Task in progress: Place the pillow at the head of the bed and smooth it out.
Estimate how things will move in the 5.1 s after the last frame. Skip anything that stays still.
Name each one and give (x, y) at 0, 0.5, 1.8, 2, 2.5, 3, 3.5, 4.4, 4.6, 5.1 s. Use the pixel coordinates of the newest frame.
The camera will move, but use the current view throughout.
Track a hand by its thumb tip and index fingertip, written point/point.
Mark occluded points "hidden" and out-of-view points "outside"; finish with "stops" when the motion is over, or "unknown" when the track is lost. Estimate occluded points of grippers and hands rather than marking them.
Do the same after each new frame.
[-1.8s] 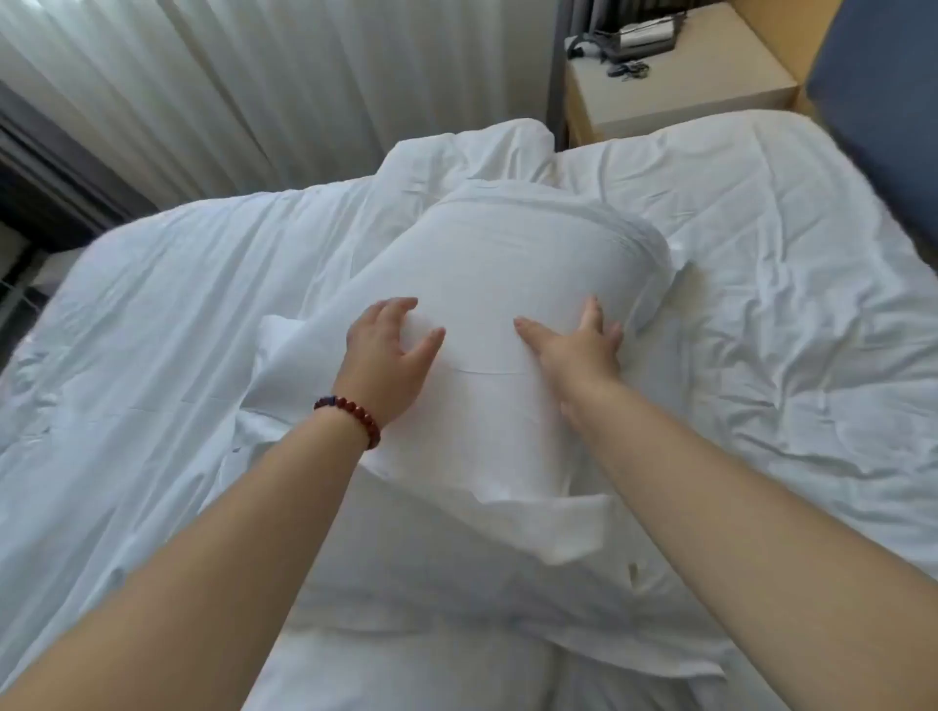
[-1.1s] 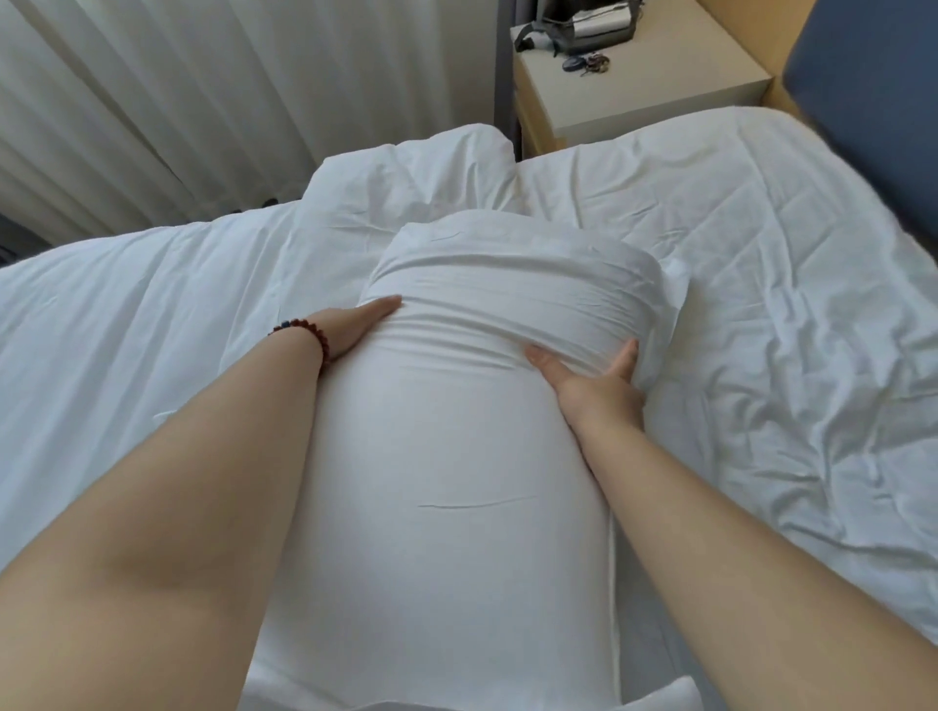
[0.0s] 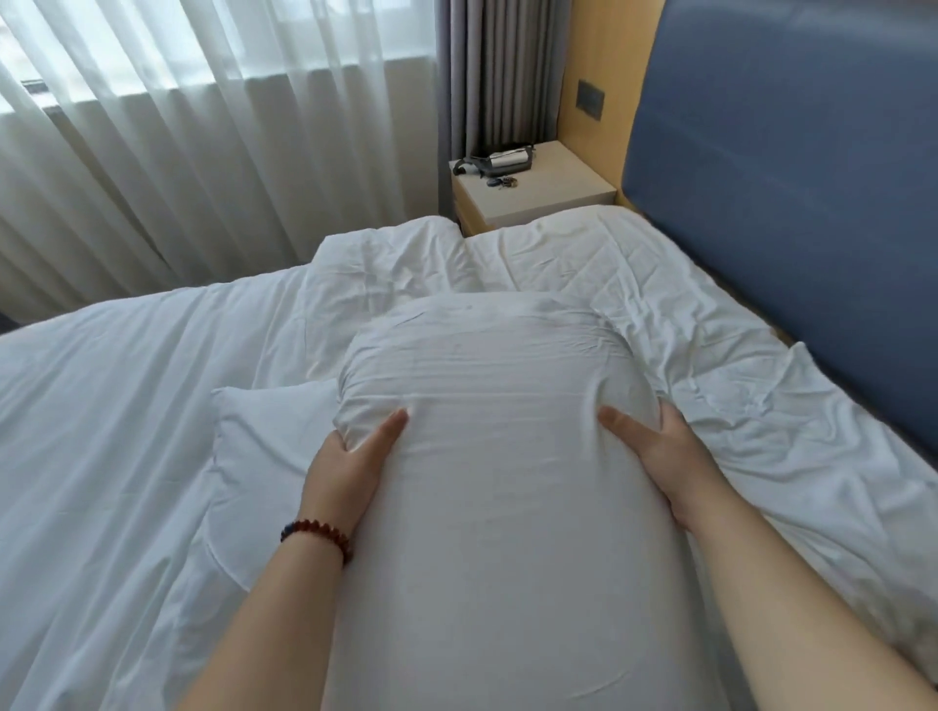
smooth firm white pillow: (506, 535) (808, 616) outside outside (813, 171) (607, 213) (575, 254) (573, 268) stops
left hand: (404, 409)/(386, 418) (618, 452)/(567, 451) outside/(876, 220) outside/(864, 148) (733, 92)/(669, 128) (562, 184)/(537, 201) (541, 238)/(511, 249) (537, 258)/(501, 276) stops
right hand: (594, 408)/(623, 390) outside/(908, 409) outside outside (859, 75)/(846, 62) (633, 177)/(653, 167) (603, 229)/(624, 219) (593, 246)/(612, 240) (594, 251)/(613, 247) (593, 258)/(611, 252)

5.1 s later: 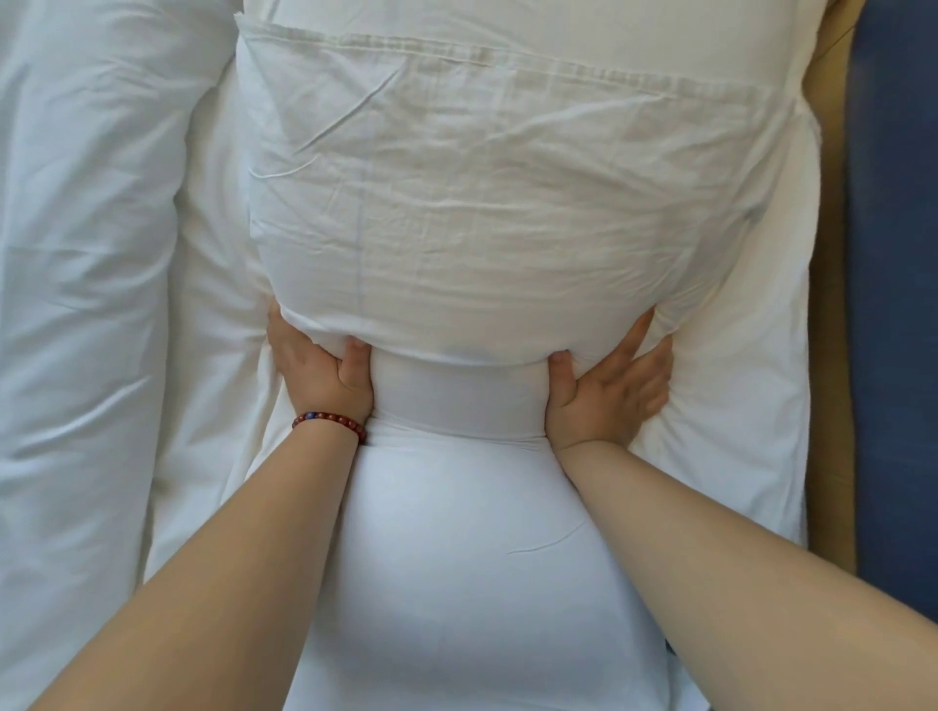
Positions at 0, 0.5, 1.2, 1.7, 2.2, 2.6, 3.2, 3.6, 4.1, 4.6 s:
smooth firm white pillow: (466, 374) (457, 429) hidden outside outside hidden hidden (845, 638) (767, 494) (685, 498)
left hand: (353, 314)/(282, 286) (331, 338)/(298, 312) unknown
right hand: (559, 339)/(639, 311) (600, 368)/(706, 332) unknown

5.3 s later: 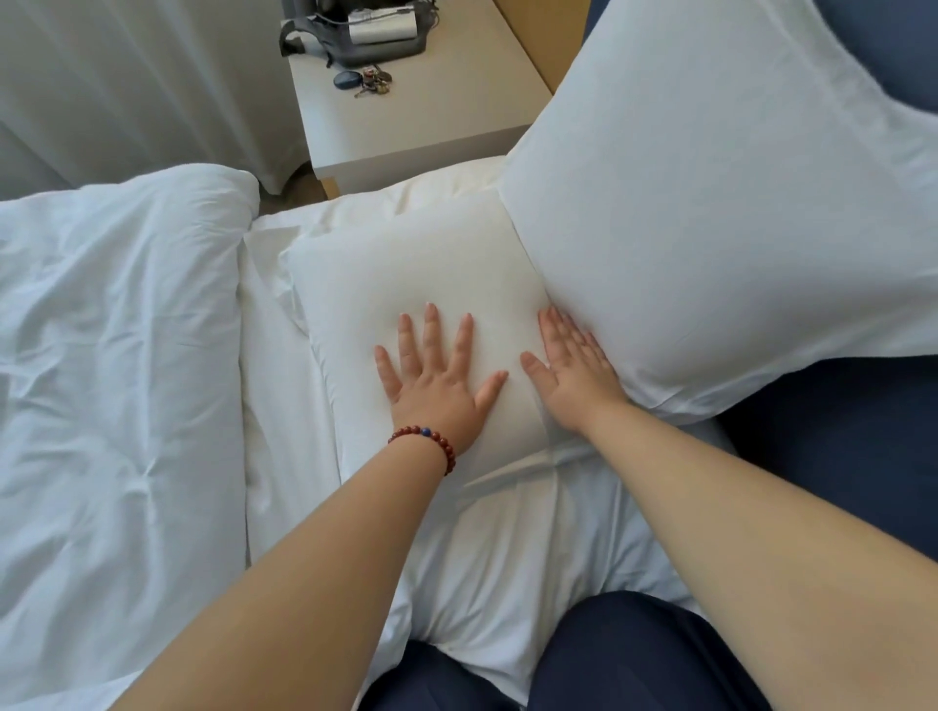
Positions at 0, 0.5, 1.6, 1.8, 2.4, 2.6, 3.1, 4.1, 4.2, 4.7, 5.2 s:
left hand: (499, 367)/(462, 312) (401, 489)/(336, 520) (409, 542)/(404, 541) (436, 526)/(432, 528) (521, 487)/(519, 486) (515, 489)/(512, 489) (375, 515)/(385, 514) (329, 437)/(336, 444) (312, 443)/(313, 449) (302, 370)/(304, 375) (344, 267)/(338, 252)
right hand: (527, 354)/(548, 310) (537, 475)/(569, 454) (607, 428)/(608, 426) (620, 446)/(621, 439) (656, 409)/(662, 403) (688, 432)/(685, 440) (486, 489)/(491, 490) (400, 388)/(399, 379) (382, 369)/(382, 358) (376, 323)/(385, 278) (404, 292)/(406, 243)

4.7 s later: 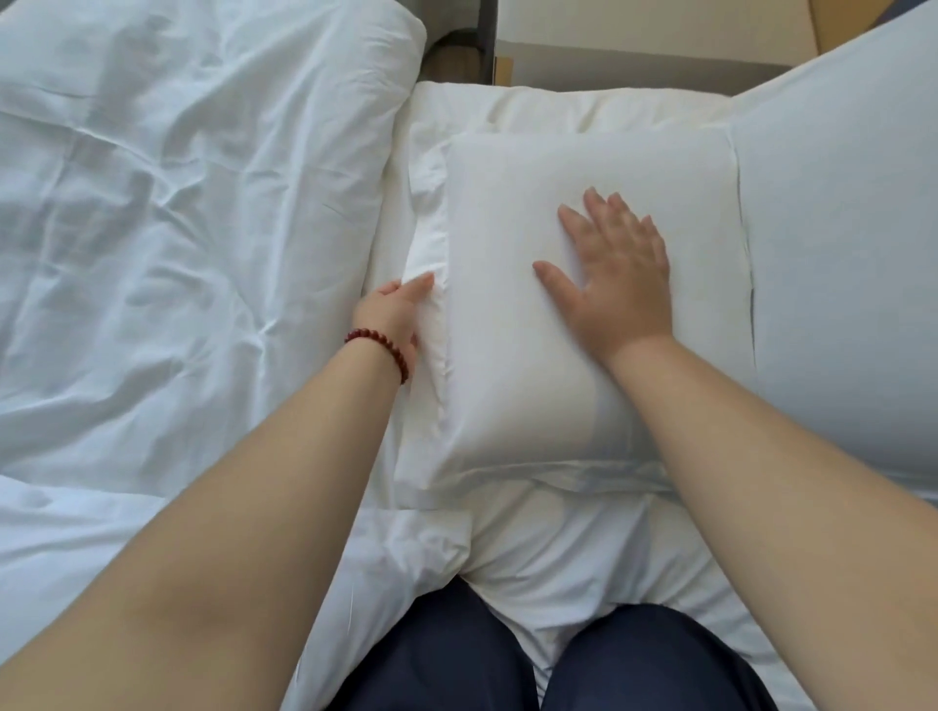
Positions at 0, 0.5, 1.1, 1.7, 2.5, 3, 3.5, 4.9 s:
smooth firm white pillow: (733, 279) (738, 290) (738, 290) (738, 290) (799, 282) (761, 278) (782, 310) (750, 292)
left hand: (438, 280)/(435, 285) (544, 184)/(536, 162) (655, 207)/(632, 159) (819, 174)/(792, 149) outside outside outside outside
right hand: (546, 260)/(568, 211) (592, 236)/(610, 177) (697, 205)/(721, 164) outside outside outside outside outside

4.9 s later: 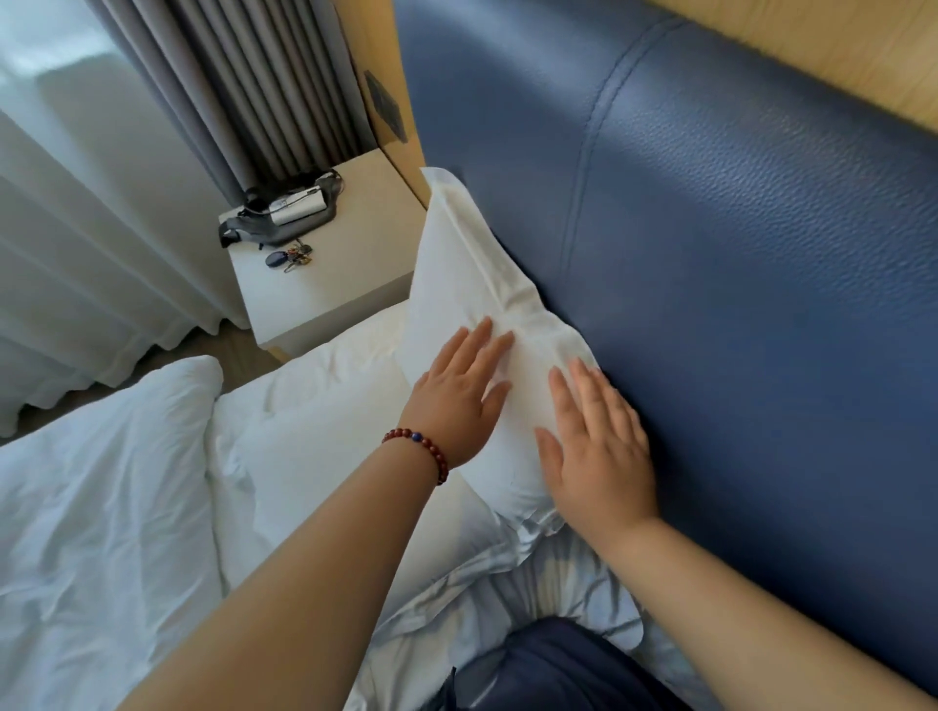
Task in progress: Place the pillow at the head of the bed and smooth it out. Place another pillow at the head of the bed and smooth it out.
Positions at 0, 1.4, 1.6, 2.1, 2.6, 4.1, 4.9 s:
left hand: (505, 378)/(504, 327) (349, 662)/(371, 628) (384, 687)/(401, 659) outside outside outside outside
right hand: (548, 425)/(566, 371) (452, 656)/(462, 610) outside/(480, 666) outside outside outside outside

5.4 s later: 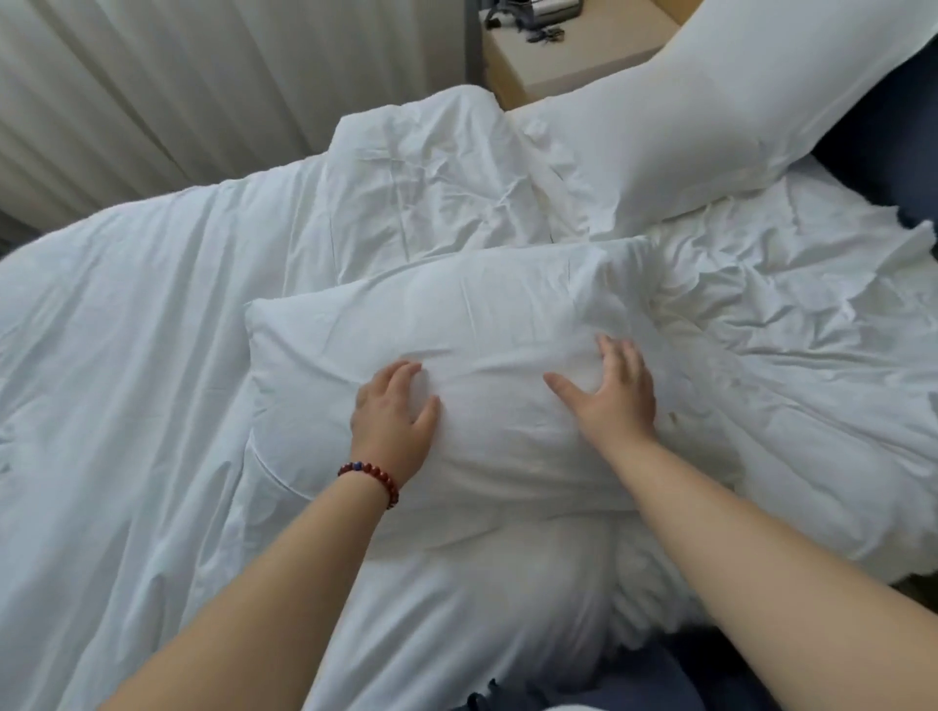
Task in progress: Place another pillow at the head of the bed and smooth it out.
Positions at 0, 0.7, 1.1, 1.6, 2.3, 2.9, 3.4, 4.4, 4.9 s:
soft wrinkled white pillow: (469, 388) (475, 410) (458, 430) (461, 438) (600, 264) (689, 351) (709, 423) (742, 489) (764, 479)
left hand: (431, 395)/(414, 364) (450, 323)/(422, 289) (521, 271)/(499, 251) (531, 261)/(497, 270) outside outside outside (893, 311)/(803, 328) (909, 285)/(844, 301)
right hand: (549, 376)/(603, 339) (528, 360)/(619, 342) (571, 371)/(661, 435) (601, 377)/(689, 441) outside outside outside outside outside

